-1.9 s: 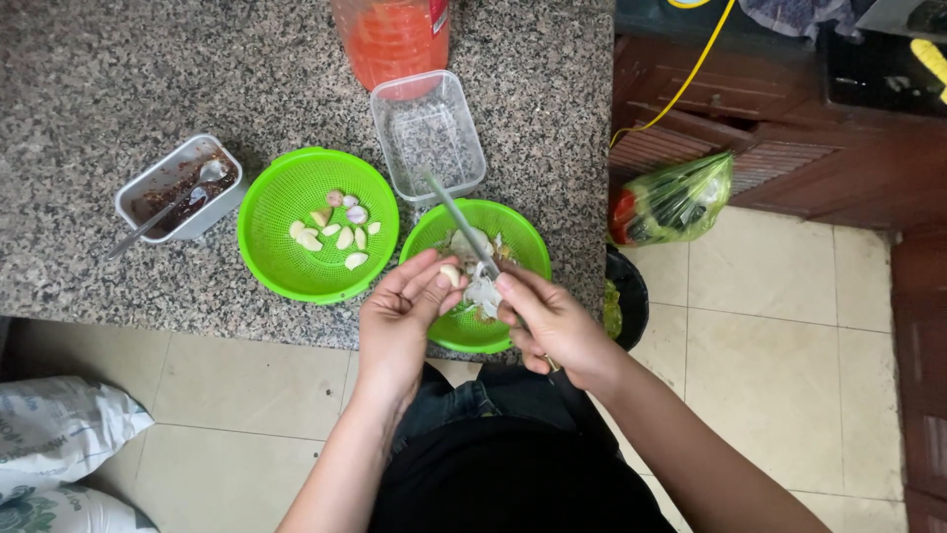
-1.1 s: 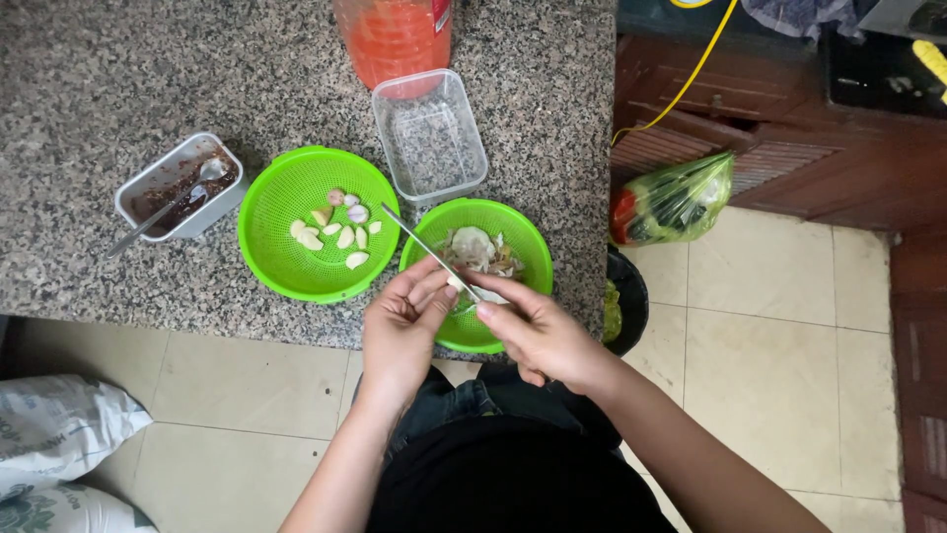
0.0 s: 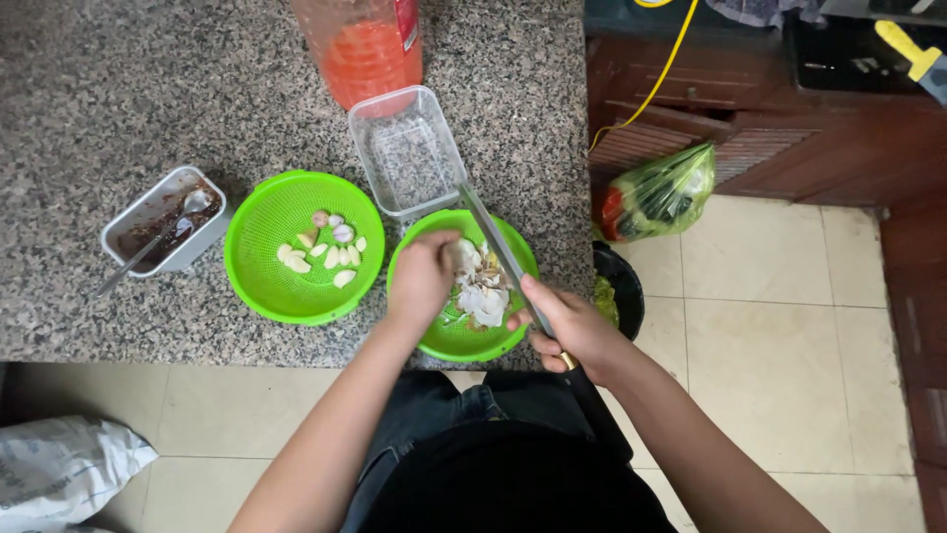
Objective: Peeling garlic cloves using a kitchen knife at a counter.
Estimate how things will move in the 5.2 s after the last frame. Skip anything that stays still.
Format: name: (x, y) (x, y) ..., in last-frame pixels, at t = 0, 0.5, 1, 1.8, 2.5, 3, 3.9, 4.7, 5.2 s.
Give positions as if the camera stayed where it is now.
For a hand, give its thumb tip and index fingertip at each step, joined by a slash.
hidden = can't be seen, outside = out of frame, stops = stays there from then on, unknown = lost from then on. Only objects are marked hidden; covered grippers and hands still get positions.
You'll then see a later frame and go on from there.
kitchen knife with black handle: (518, 278) (532, 272) (501, 209) (465, 219) stops
white garlic bulb: (465, 258) (437, 279) (408, 302) (410, 301) (409, 307) (431, 309) (413, 345) (429, 317) (412, 323)
left hand: (449, 248)/(463, 238) (468, 288)/(451, 247) (412, 301)/(406, 280) (397, 290)/(422, 274) (406, 306)/(417, 279) (406, 304)/(423, 287) (394, 280)/(424, 316) (416, 295)/(438, 289) (397, 285)/(430, 298)
right hand: (518, 274)/(511, 285) (534, 273)/(534, 268) (481, 200)/(506, 193) (431, 305)/(421, 277) (438, 311)/(429, 301) (466, 295)/(469, 276) (437, 330)/(421, 325) (470, 277)/(466, 273) (450, 303)/(434, 291)

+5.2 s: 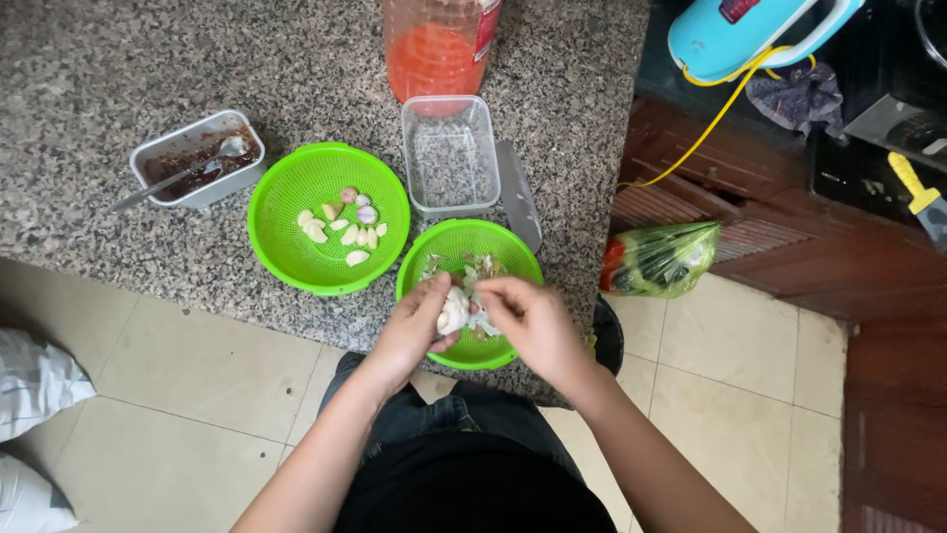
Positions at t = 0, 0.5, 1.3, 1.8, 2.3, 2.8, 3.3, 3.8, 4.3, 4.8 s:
left hand: (446, 272)/(465, 295) (455, 269)/(455, 302) (450, 261)/(479, 301) (455, 282)/(468, 276) (466, 291)/(472, 281) (438, 278)/(468, 279) (453, 278)/(463, 282) (449, 276)/(472, 282) (454, 278)/(467, 279) (449, 286)/(463, 281)
right hand: (488, 303)/(475, 288) (473, 320)/(461, 318) (511, 313)/(510, 302) (483, 302)/(481, 293) (483, 307)/(484, 303) (503, 302)/(499, 301) (473, 291)/(470, 291) (491, 303)/(483, 280) (469, 298)/(465, 279) (483, 306)/(469, 293)

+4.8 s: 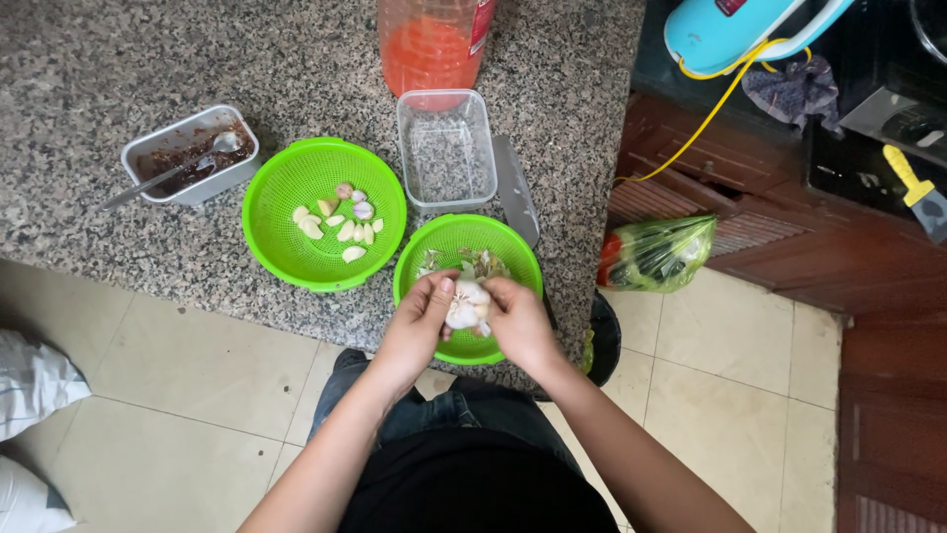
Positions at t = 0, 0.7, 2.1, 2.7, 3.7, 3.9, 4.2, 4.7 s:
kitchen knife with black handle: (524, 222) (524, 222) (524, 222) (524, 222) (524, 222) (529, 224) (534, 233) (554, 250)
white garlic bulb: (468, 303) (474, 317) (492, 285) (481, 290) (479, 262) stops
left hand: (447, 281)/(461, 276) (470, 273)/(473, 280) (429, 271)/(460, 277) (494, 298)/(479, 284) (429, 281)/(440, 278) (422, 281)/(437, 274) (432, 292)/(439, 280) (446, 300)/(442, 278)
right hand: (482, 301)/(467, 288) (480, 279)/(472, 285) (512, 268)/(486, 265) (497, 276)/(487, 272) (548, 258)/(544, 244) (531, 262)/(551, 254) (515, 265)/(542, 230) (534, 280)/(576, 235)

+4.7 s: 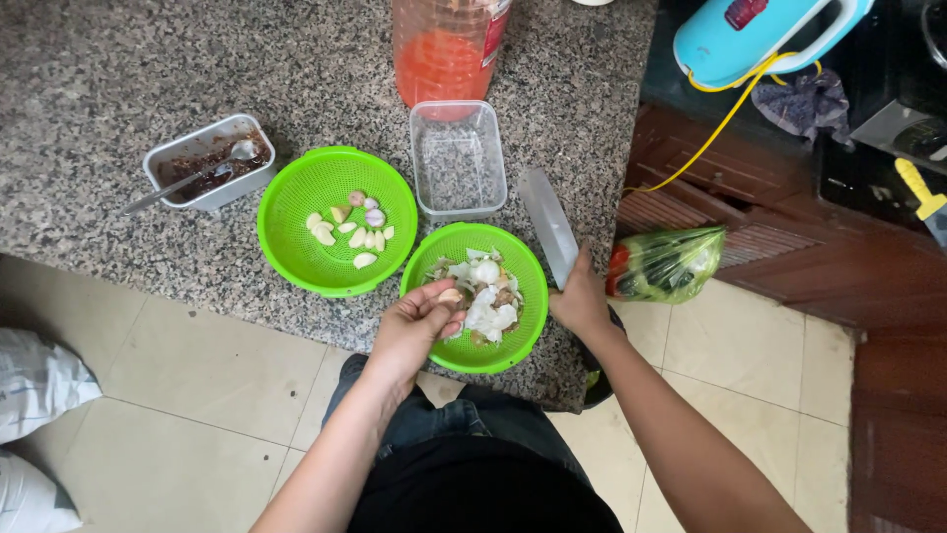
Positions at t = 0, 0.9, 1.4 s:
kitchen knife with black handle: (562, 259) (474, 302) (472, 299)
left hand: (455, 307)/(451, 286) (459, 290)/(464, 280) (461, 287)/(463, 275)
right hand: (542, 289)/(585, 246) (473, 332)/(479, 277) (476, 327)/(476, 276)

